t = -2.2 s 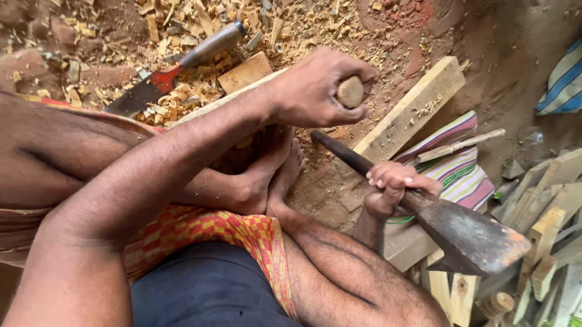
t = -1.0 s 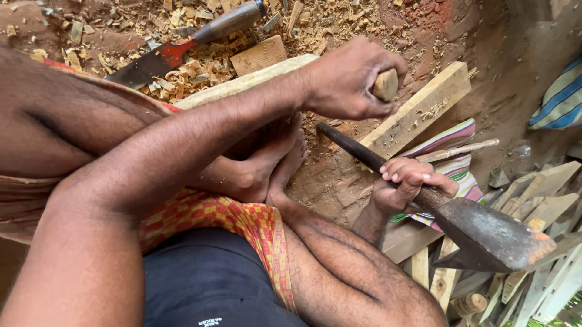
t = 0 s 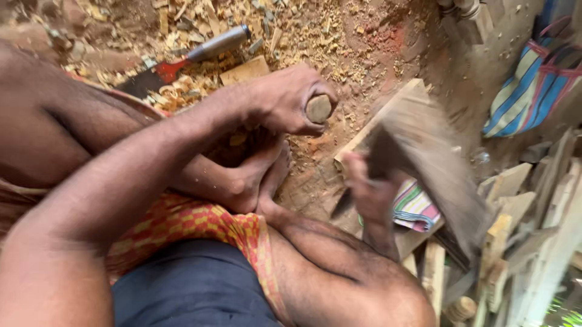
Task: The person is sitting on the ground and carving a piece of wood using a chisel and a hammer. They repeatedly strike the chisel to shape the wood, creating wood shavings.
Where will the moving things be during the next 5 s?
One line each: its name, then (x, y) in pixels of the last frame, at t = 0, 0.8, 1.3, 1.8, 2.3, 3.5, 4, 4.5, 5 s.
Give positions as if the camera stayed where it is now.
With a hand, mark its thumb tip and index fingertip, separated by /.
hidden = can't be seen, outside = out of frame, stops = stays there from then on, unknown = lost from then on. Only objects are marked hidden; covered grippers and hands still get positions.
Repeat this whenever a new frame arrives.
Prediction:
iron adze hammer with dark handle: (414, 163) (545, 224) (376, 156) (407, 181) (420, 190) (442, 216) (440, 219) (441, 213) (436, 212)
narrow chisel with wooden handle: (317, 109) (321, 106) (319, 101) (311, 100) (331, 85) (363, 89) (367, 105) (364, 81) (367, 95)
left hand: (325, 126)/(321, 117) (318, 126)/(316, 120) (327, 122)/(318, 116) (339, 96)/(315, 109) (373, 81)/(347, 81) (378, 111)/(376, 84) (373, 115)/(374, 98) (382, 98)/(370, 78) (381, 116)/(371, 93)
right hand: (362, 154)/(360, 147) (484, 184)/(489, 164) (324, 141)/(336, 132) (372, 154)/(387, 151) (382, 159)/(396, 160) (408, 181)/(413, 180) (406, 184)/(403, 182) (403, 179)/(412, 178) (401, 176)/(406, 175)

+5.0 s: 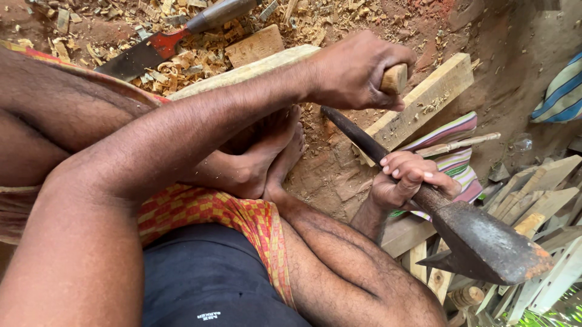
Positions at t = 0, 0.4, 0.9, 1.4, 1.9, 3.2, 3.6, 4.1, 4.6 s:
iron adze hammer with dark handle: (457, 223) (461, 211) (409, 106) (522, 195) outside (438, 191) (446, 197) (446, 191) (448, 188)
narrow chisel with wooden handle: (393, 80) (379, 70) (342, 80) (353, 91) (342, 82) (322, 107) (345, 47) (327, 77) (244, 24)
left hand: (407, 108)/(399, 77) (393, 103)/(380, 78) (360, 108)/(364, 88) (353, 119)/(356, 100) (343, 102)/(335, 89) (350, 114)/(375, 87) (363, 43)/(352, 57) (339, 78)/(345, 66) (276, 46)/(264, 37)
right hand: (423, 177)/(429, 175) (421, 171)/(435, 170) (357, 142)/(373, 134) (400, 159)/(404, 144) (505, 212)/(515, 193) (397, 152)/(411, 157) (410, 155)/(421, 161) (409, 154)/(423, 156) (415, 151)/(430, 155)

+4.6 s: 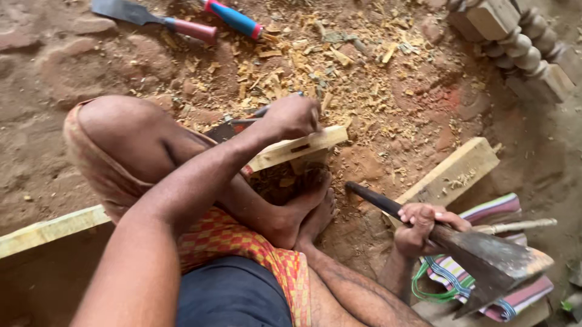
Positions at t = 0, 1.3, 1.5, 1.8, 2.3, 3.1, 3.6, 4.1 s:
iron adze hammer with dark handle: (468, 248) (489, 272) (489, 269) (493, 270) (565, 269) (430, 176) (404, 167) (448, 256)
narrow chisel with wooden handle: (291, 118) (388, 152) (390, 152) (397, 168) (389, 147) (357, 159) (338, 162) (319, 166)
left hand: (312, 132)/(304, 126) (401, 169)/(392, 157) (398, 167)/(391, 156) (400, 178)/(404, 164) (394, 167)/(390, 151) (376, 172)/(368, 160) (367, 171)/(365, 160) (351, 160)/(343, 158)
right hand: (429, 211)/(446, 216) (447, 235)/(456, 229) (448, 235)/(456, 229) (448, 235)/(453, 227) (462, 212)/(484, 213) (385, 206)/(395, 206) (374, 190)/(388, 180) (403, 220)/(417, 219)

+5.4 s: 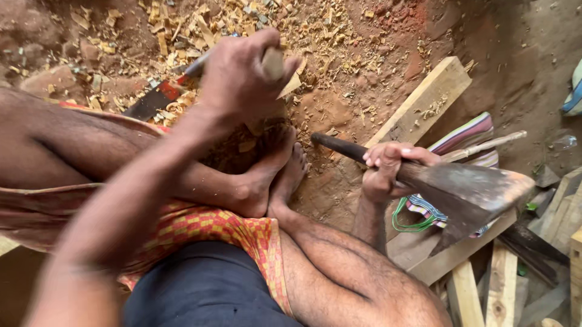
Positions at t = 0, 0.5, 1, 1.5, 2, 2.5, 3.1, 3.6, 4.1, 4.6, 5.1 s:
iron adze hammer with dark handle: (446, 183) (453, 187) (465, 209) (470, 204) (425, 203) (436, 178) (467, 212) (470, 207) (466, 211) (459, 193) (405, 106)
narrow chisel with wooden handle: (268, 65) (117, 12) (99, 6) outside outside (313, 129) (360, 69) (351, 81) (352, 71) (351, 81) (327, 91)
left hand: (288, 64)/(268, 70) (180, 12)/(183, 25) (232, 74)/(229, 83) (303, 86)/(297, 88) (153, 26)/(142, 25) (322, 146)/(309, 123) (384, 106)/(357, 82) (373, 108)/(358, 85) (381, 95)/(356, 81) (373, 107)/(345, 93) (345, 109)/(349, 97)
right hand: (393, 149)/(412, 152) (402, 153)/(421, 154) (420, 170)/(433, 174) (419, 167)/(436, 171) (384, 162)/(401, 165) (390, 151)/(404, 147) (417, 177)/(425, 174) (427, 174)/(432, 171) (425, 176)/(431, 173) (409, 166)/(428, 158) (358, 149)/(372, 149)

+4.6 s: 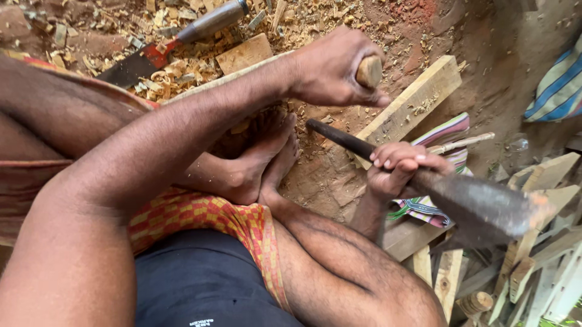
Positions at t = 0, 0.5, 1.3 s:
iron adze hammer with dark handle: (457, 195) (410, 102) (459, 165)
narrow chisel with wooden handle: (367, 72) (342, 80) (329, 85)
left hand: (386, 103)/(358, 83) (359, 102)/(363, 89) (333, 108)/(328, 98)
right hand: (414, 166)/(430, 159) (357, 140)/(369, 142) (381, 151)/(388, 135)

